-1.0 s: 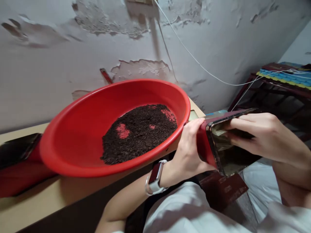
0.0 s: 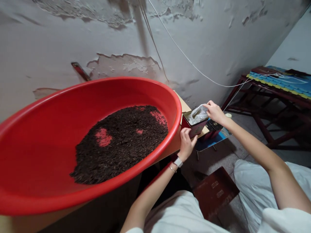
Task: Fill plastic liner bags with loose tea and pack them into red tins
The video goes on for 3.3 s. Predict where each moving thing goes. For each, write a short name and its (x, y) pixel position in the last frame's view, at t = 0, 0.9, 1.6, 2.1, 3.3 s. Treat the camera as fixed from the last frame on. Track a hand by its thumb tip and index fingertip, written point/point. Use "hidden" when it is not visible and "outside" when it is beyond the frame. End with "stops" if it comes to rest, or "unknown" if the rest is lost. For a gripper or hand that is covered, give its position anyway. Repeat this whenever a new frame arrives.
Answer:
clear plastic liner bag: (198, 115) (198, 106) (200, 115) (195, 115) (196, 118)
left hand: (196, 134)/(194, 128) (195, 114)/(198, 109) (198, 126)/(191, 115) (197, 125)/(190, 111) (186, 121)/(186, 116)
right hand: (208, 111)/(201, 108) (201, 118)/(198, 117) (205, 116)/(199, 112) (197, 119)/(194, 108) (201, 111)/(198, 111)

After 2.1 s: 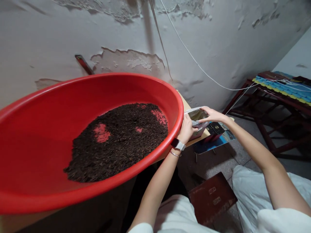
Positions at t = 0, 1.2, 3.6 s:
left hand: (198, 128)/(192, 113) (188, 123)/(187, 118) (186, 123)/(183, 117)
right hand: (198, 122)/(196, 110) (203, 113)/(200, 114) (209, 125)/(211, 128)

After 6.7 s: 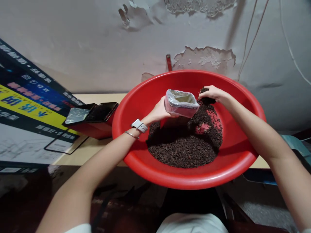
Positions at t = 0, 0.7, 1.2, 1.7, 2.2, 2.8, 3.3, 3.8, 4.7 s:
clear plastic liner bag: (182, 101) hidden hidden hidden (185, 109) (181, 104) (179, 105) (178, 106) (184, 106)
right hand: (196, 99)/(200, 96) (197, 103)/(201, 105) (195, 150)/(195, 148) (183, 142)/(176, 138) (182, 106)/(185, 97) (198, 88)/(197, 96) (178, 136)/(180, 130) (180, 149)/(174, 141) (178, 106)/(179, 96)

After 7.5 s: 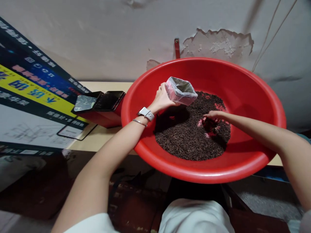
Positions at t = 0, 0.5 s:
right hand: (201, 115)/(207, 118) (169, 127)/(172, 124)

